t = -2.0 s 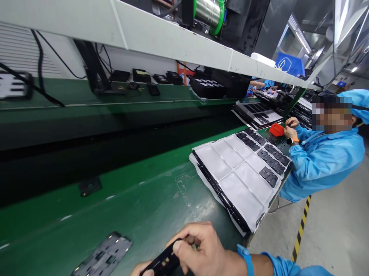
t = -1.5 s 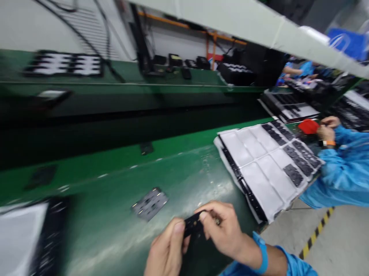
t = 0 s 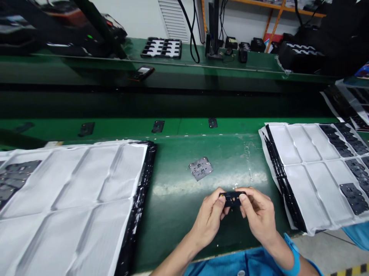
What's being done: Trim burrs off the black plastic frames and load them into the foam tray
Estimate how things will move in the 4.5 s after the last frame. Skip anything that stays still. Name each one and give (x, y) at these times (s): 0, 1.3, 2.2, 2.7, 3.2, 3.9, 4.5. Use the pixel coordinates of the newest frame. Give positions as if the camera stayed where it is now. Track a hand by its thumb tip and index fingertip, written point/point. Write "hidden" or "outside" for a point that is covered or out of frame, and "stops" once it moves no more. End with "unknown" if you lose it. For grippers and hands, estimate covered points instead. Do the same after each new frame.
black plastic frame: (232, 199) (230, 204) (205, 175) stops
black plastic frame: (158, 126) (158, 126) (158, 126) (158, 126) (185, 148) (245, 197) (244, 197)
left hand: (225, 194)/(226, 211) (221, 203)/(221, 212) (200, 176)/(199, 178) (190, 146)/(186, 145) unknown
right hand: (241, 195)/(234, 194) (236, 191)/(233, 197) (230, 191)/(228, 177) (231, 196)/(225, 187) (231, 208)/(225, 196) (243, 193)/(240, 198) (242, 194)/(233, 200)

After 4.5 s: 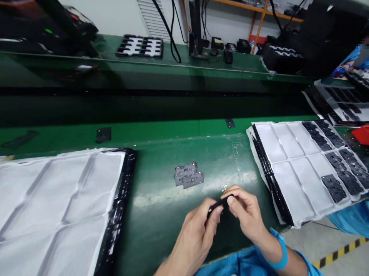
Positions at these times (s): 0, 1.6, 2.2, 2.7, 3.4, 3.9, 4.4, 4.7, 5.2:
black plastic frame: (220, 204) (236, 199) (232, 196) (250, 196) (247, 188) (234, 189) (236, 193) (233, 196) (234, 198)
left hand: (220, 207)/(217, 222) (225, 202)/(220, 213) (221, 191)/(222, 210) unknown
right hand: (228, 197)/(220, 204) (233, 200)/(225, 196) (236, 194)/(239, 215) (237, 194)/(234, 210) (245, 187)/(243, 202) (240, 191)/(234, 192) (240, 192)/(231, 183) (240, 192)/(232, 192) (241, 192)/(233, 194)

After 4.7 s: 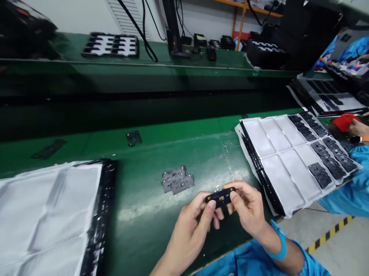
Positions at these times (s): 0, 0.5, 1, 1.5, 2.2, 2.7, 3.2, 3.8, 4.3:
black plastic frame: (220, 197) (222, 199) (223, 200) (216, 203) (212, 206) (212, 208) (177, 193) (173, 192) (173, 192)
black plastic frame: (134, 138) (134, 138) (134, 138) (134, 138) (134, 138) (134, 138) (134, 138) (163, 131) (185, 125)
left hand: (217, 201)/(221, 211) (217, 201)/(221, 211) (218, 205)/(222, 213) (210, 200)/(215, 215) (206, 198)/(208, 216) (208, 208)/(213, 223) (172, 192)/(174, 192) (174, 140)/(166, 140) (190, 127)/(182, 124)
right hand: (231, 191)/(222, 192) (232, 191)/(223, 194) (232, 189)/(225, 195) (226, 194)/(220, 196) (224, 201)/(216, 200) (220, 193)/(217, 201) (201, 198)/(195, 183) (209, 203)/(200, 194) (214, 204)/(205, 195)

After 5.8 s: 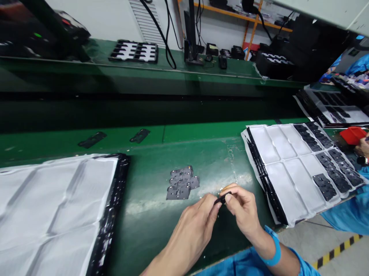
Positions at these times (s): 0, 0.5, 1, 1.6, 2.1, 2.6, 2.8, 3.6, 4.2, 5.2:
black plastic frame: (223, 199) (242, 202) (231, 196) (226, 197) (224, 202) (223, 202) (220, 204) (216, 203) (220, 200) (228, 194)
right hand: (224, 194)/(219, 198) (228, 196)/(222, 202) (230, 197)/(223, 200) (232, 193)/(226, 193) (231, 196)/(225, 200) (230, 196)/(225, 202) (230, 195)/(228, 201) (230, 202)/(223, 201) (233, 198)/(226, 198) (240, 192)/(234, 190)

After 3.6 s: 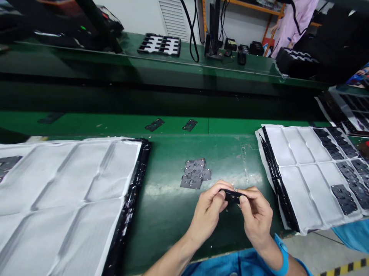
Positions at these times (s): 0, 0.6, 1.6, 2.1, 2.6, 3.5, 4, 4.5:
black plastic frame: (232, 196) (236, 195) (242, 190) (237, 191) (232, 195) (214, 211) (192, 185) (192, 189)
left hand: (226, 189)/(234, 198) (231, 186)/(239, 197) (236, 190)/(239, 189) (232, 185)/(232, 192) (227, 189)/(231, 196) (204, 206)/(203, 213) (182, 182)/(188, 181) (171, 190)/(178, 193)
right hand: (243, 198)/(237, 196) (246, 195)/(240, 194) (254, 190)/(248, 187) (247, 193)/(241, 189) (243, 195)/(236, 195) (220, 201)/(220, 210) (224, 202)/(211, 199) (226, 204)/(216, 200)

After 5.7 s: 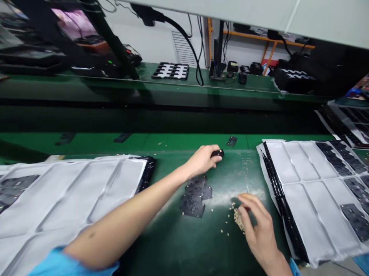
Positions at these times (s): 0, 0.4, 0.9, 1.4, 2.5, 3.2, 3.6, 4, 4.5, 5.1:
black plastic frame: (217, 154) (250, 235) (248, 223) (245, 215) (233, 217) (239, 215) (237, 214) (233, 218) (230, 223) (236, 217)
left hand: (221, 158)/(220, 160) (238, 215)/(235, 226) (236, 217)/(233, 228) (236, 214)/(233, 224) (224, 204)/(232, 217) (233, 216)/(239, 219) (230, 208)/(239, 210) (229, 209)/(237, 214) (226, 206)/(233, 215) (233, 222)/(232, 227)
right hand: (244, 208)/(236, 200) (247, 209)/(238, 210) (245, 207)/(240, 214) (246, 211)/(239, 212) (243, 215)/(235, 214) (248, 210)/(242, 220) (246, 211)/(240, 204) (245, 215)/(236, 209) (244, 219)/(234, 211) (246, 210)/(238, 203)

